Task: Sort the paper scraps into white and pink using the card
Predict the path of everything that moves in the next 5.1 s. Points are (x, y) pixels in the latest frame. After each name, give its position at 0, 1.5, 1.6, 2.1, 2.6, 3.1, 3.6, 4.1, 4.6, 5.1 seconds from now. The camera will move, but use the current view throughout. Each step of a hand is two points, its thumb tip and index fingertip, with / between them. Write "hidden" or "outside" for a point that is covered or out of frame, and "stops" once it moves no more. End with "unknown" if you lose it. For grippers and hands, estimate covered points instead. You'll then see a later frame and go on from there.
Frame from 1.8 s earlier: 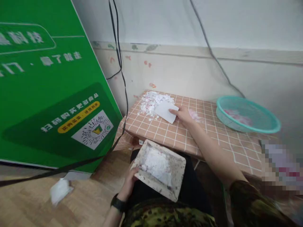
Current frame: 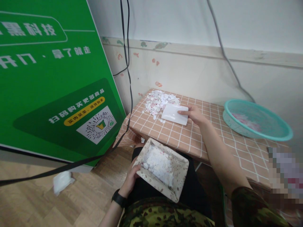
white plastic card: (175, 114) (171, 117) (173, 115) (171, 115) (169, 118) (165, 118) (165, 113) (165, 109) (161, 110) (167, 111)
right hand: (178, 113)/(177, 111) (175, 115)/(174, 113) (176, 113)/(175, 111) (174, 115)/(173, 113) (172, 117)/(170, 114) (169, 118)/(168, 115) (168, 113)/(169, 114) (167, 109)/(168, 109) (165, 110)/(167, 111) (172, 110)/(174, 113)

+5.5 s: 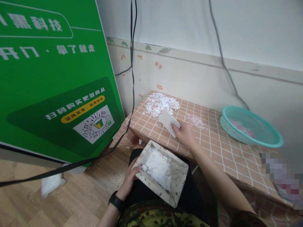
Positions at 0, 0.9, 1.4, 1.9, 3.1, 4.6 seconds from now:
white plastic card: (169, 123) (182, 127) (180, 128) (182, 128) (179, 126) (183, 129)
right hand: (173, 124)/(173, 128) (185, 127)/(186, 132) (183, 127)/(184, 131) (185, 128)/(185, 131) (183, 126)/(183, 129) (187, 131)/(184, 130)

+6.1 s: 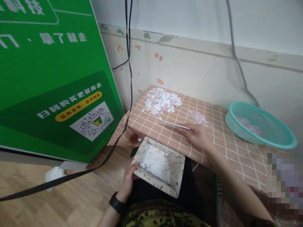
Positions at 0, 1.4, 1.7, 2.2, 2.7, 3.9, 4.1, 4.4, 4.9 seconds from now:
white plastic card: (176, 126) (175, 119) (174, 120) (177, 135) (180, 135) (186, 132) (187, 133) (183, 133) (187, 133)
right hand: (180, 129)/(177, 127) (181, 118)/(180, 113) (179, 109)/(178, 112) (161, 121)/(158, 119) (161, 118)/(160, 118) (164, 120)/(168, 120) (164, 117)/(171, 119) (161, 116)/(167, 119) (164, 119)/(166, 119)

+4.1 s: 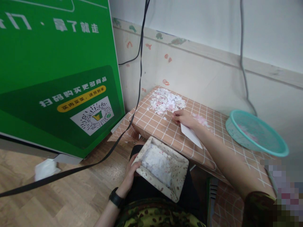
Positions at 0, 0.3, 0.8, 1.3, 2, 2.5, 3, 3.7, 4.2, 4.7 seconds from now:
right hand: (170, 117)/(176, 120) (168, 116)/(172, 120) (170, 119)/(171, 119) (171, 120)/(174, 120) (171, 121)/(171, 117) (172, 118)/(173, 117) stops

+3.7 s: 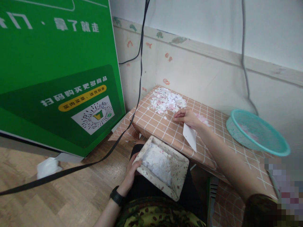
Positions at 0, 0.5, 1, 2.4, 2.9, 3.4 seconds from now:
white plastic card: (190, 136) (188, 136) (187, 135) (186, 134) (186, 135) (241, 200)
right hand: (173, 121)/(175, 117) (173, 119)/(174, 116) (173, 117)/(175, 116) (178, 110)/(180, 112) (179, 111)/(180, 113) (204, 156)/(204, 158)

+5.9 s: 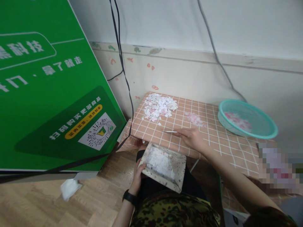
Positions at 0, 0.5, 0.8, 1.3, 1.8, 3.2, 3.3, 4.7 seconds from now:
white plastic card: (173, 132) (169, 134) (192, 125) (192, 122) (181, 117) (180, 114) (179, 115) (173, 118)
speckled rectangular tray: hidden (163, 166) (163, 167) (161, 166) (163, 169) (173, 175) (174, 176) (171, 172)
right hand: (178, 133)/(172, 131) (171, 130)/(169, 126) (196, 121)/(196, 118) (196, 118)/(195, 115) (184, 113)/(183, 109) (183, 109)/(182, 105) (183, 109)/(182, 105) (177, 114)/(175, 110)

